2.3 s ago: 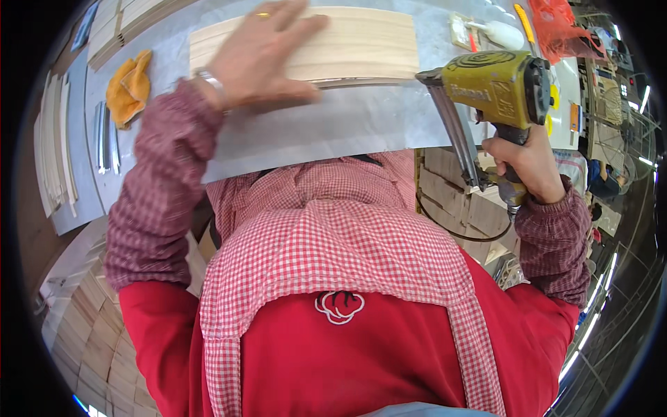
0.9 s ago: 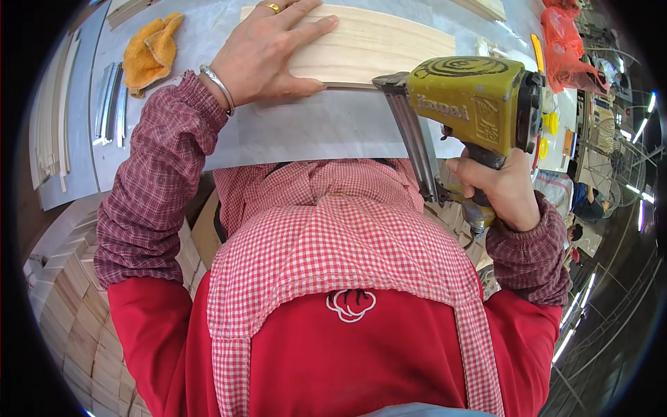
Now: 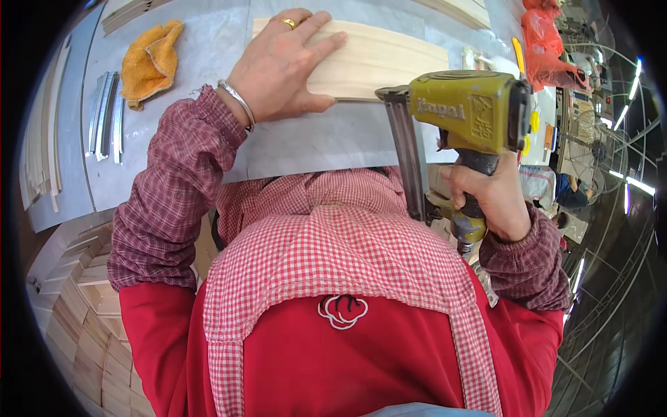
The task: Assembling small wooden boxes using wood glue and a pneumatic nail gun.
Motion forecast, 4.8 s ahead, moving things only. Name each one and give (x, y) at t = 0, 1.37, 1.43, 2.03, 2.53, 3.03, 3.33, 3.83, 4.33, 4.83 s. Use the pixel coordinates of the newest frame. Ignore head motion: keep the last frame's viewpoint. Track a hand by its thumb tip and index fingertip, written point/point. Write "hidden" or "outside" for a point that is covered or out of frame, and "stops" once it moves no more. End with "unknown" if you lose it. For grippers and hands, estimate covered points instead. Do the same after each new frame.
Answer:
yellow pneumatic nail gun: (462, 120) (473, 47) (476, 43) (452, 28) (444, 30) (454, 38) (440, 55) (438, 59) (449, 100) (429, 109)
wooden box with bottom panel: (354, 63) (342, 76) (344, 79) (373, 100) (364, 95) (363, 99) (361, 99) (358, 102) (347, 94) (338, 94)
left hand: (327, 87)/(342, 36) (354, 111)/(361, 82) (359, 117)/(367, 91) (388, 135)/(399, 115) (384, 139)/(395, 117) (386, 143)/(394, 124) (388, 145)/(394, 130) (387, 144)/(392, 129) (381, 176)/(391, 159) (378, 179)/(388, 160)
right hand: (449, 171)/(449, 146) (475, 104)/(471, 87) (477, 103)/(473, 82) (468, 93)/(464, 72) (465, 100)/(461, 76) (469, 113)/(462, 72) (469, 140)/(450, 86) (471, 128)/(449, 89) (467, 175)/(459, 134) (455, 174)/(442, 142)

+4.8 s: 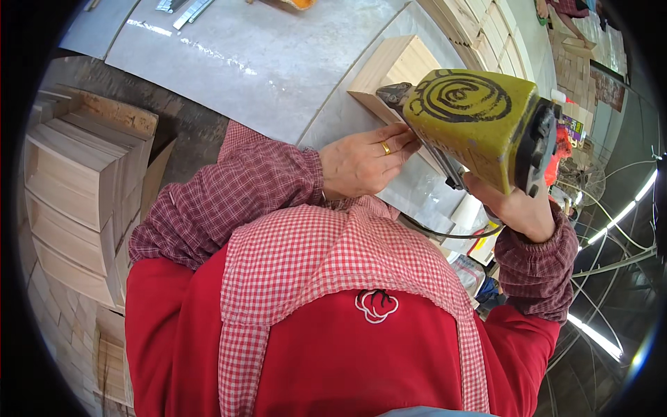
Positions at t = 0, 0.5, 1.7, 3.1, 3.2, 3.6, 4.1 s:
yellow pneumatic nail gun: (472, 123) (535, 175) (482, 189) hidden hidden hidden (503, 202)
wooden box with bottom panel: (394, 81) (427, 110) (457, 92) (88, 320) (89, 307) (85, 278) (77, 279)
left hand: (390, 166)/(407, 153) (396, 154)/(408, 149) (464, 85)/(452, 49) (97, 332)/(95, 319) (98, 324)/(97, 313) (90, 292)/(88, 282) (78, 292)/(79, 286)
right hand: (468, 180)/(473, 149) (515, 201)/(521, 196) (470, 199)/(484, 202) (342, 165)/(333, 136) (339, 167)/(330, 138) (315, 184)/(307, 155) (317, 191)/(313, 166)

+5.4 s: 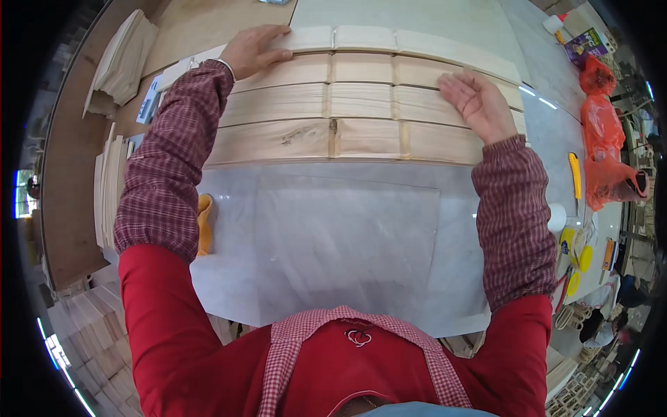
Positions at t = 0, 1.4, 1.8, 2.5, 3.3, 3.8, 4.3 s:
grooved wooden strip that folds into a box frame: (365, 39) (336, 277) (350, 305) (281, 320) (283, 317) (293, 312) (294, 300)
left hand: (284, 50)/(284, 28) (181, 236)/(190, 229) (186, 252)/(192, 244) (219, 276)/(216, 266) (248, 296)/(229, 262) (255, 299)/(239, 257) (261, 298)/(243, 258)
right hand: (466, 71)/(453, 72) (511, 264)/(509, 250) (492, 270)/(497, 256) (404, 291)/(384, 266) (340, 326)/(315, 295) (333, 321)/(309, 293) (328, 315)/(305, 285)

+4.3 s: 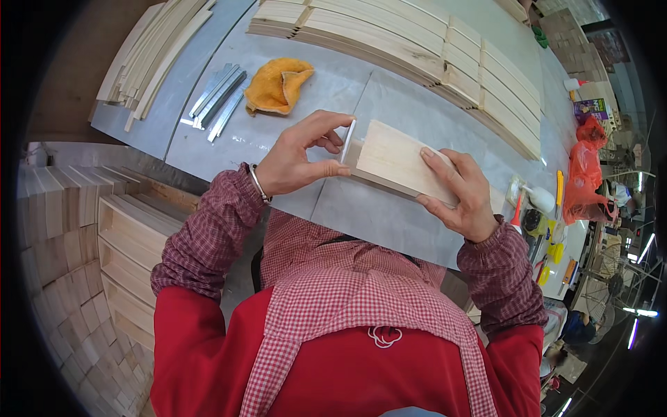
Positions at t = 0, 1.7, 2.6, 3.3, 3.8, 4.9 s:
yellow pneumatic nail gun: (534, 224) (534, 224) (534, 224) (534, 224) (538, 222) (491, 146)
grooved wooden strip that folds into a box frame: (409, 167) (408, 171) (404, 172) (412, 173) (420, 176) (402, 169)
left hand: (345, 173)/(354, 121) (359, 179)/(368, 129) (360, 181)/(375, 129) (357, 182)/(372, 130) (354, 181)/(370, 130) (367, 180)/(383, 132)
right hand: (419, 198)/(424, 154) (404, 196)/(401, 155) unknown

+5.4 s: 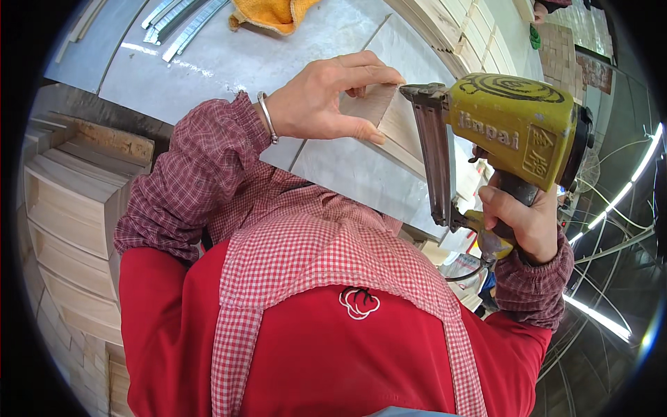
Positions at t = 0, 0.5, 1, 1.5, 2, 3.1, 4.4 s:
yellow pneumatic nail gun: (502, 136) (504, 140) (494, 174) (494, 177) (530, 204) (570, 217) (578, 227)
grooved wooden strip that folds into a box frame: (406, 130) (404, 128) (403, 114) (402, 114) (402, 110) (416, 99) (424, 97)
left hand: (367, 132)/(400, 86) (368, 132)/(403, 85) (370, 131)/(405, 82) (369, 132)/(406, 83) (379, 106)/(410, 56) (510, 171)/(533, 149) (515, 172)/(543, 149)
right hand: (483, 195)/(486, 190) (479, 208)/(481, 197) (467, 239)/(474, 195) (474, 238)/(475, 210) (497, 243)/(503, 223) (560, 235)/(563, 217) (561, 248)/(562, 236)

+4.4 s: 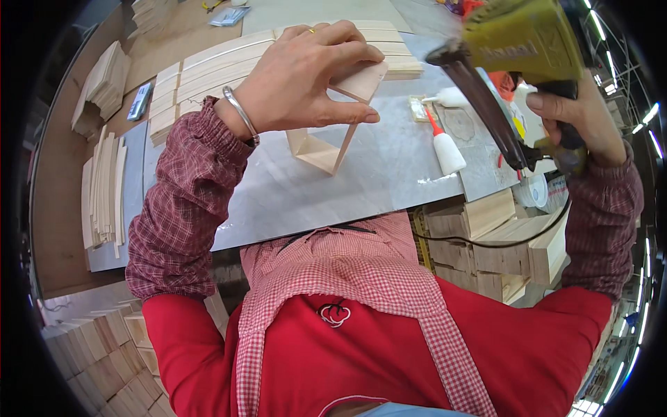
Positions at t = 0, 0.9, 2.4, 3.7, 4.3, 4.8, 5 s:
yellow pneumatic nail gun: (521, 57) (501, 133) (472, 133) stops
grooved wooden strip that folds into a box frame: (336, 117) (280, 105) (302, 143) (301, 165) stops
orange cloth: (181, 185) (181, 185) (181, 185) (181, 158) (186, 160) (199, 157) (202, 164)
white glue bottle with red nozzle: (446, 150) (446, 150) hidden (444, 149) (499, 122) (332, 130) (300, 143)
left hand: (370, 111)/(374, 59) (216, 91)/(217, 67) (213, 129)/(222, 130) (181, 173)/(178, 165) (189, 175)/(183, 177) (196, 167)/(190, 160) (200, 178)/(194, 167)
right hand: (523, 103)/(522, 88) (495, 153)/(500, 157) (394, 106)/(384, 109) (450, 160)/(460, 149) (499, 123)/(513, 111) (354, 109)/(354, 103) (314, 120)/(321, 114)

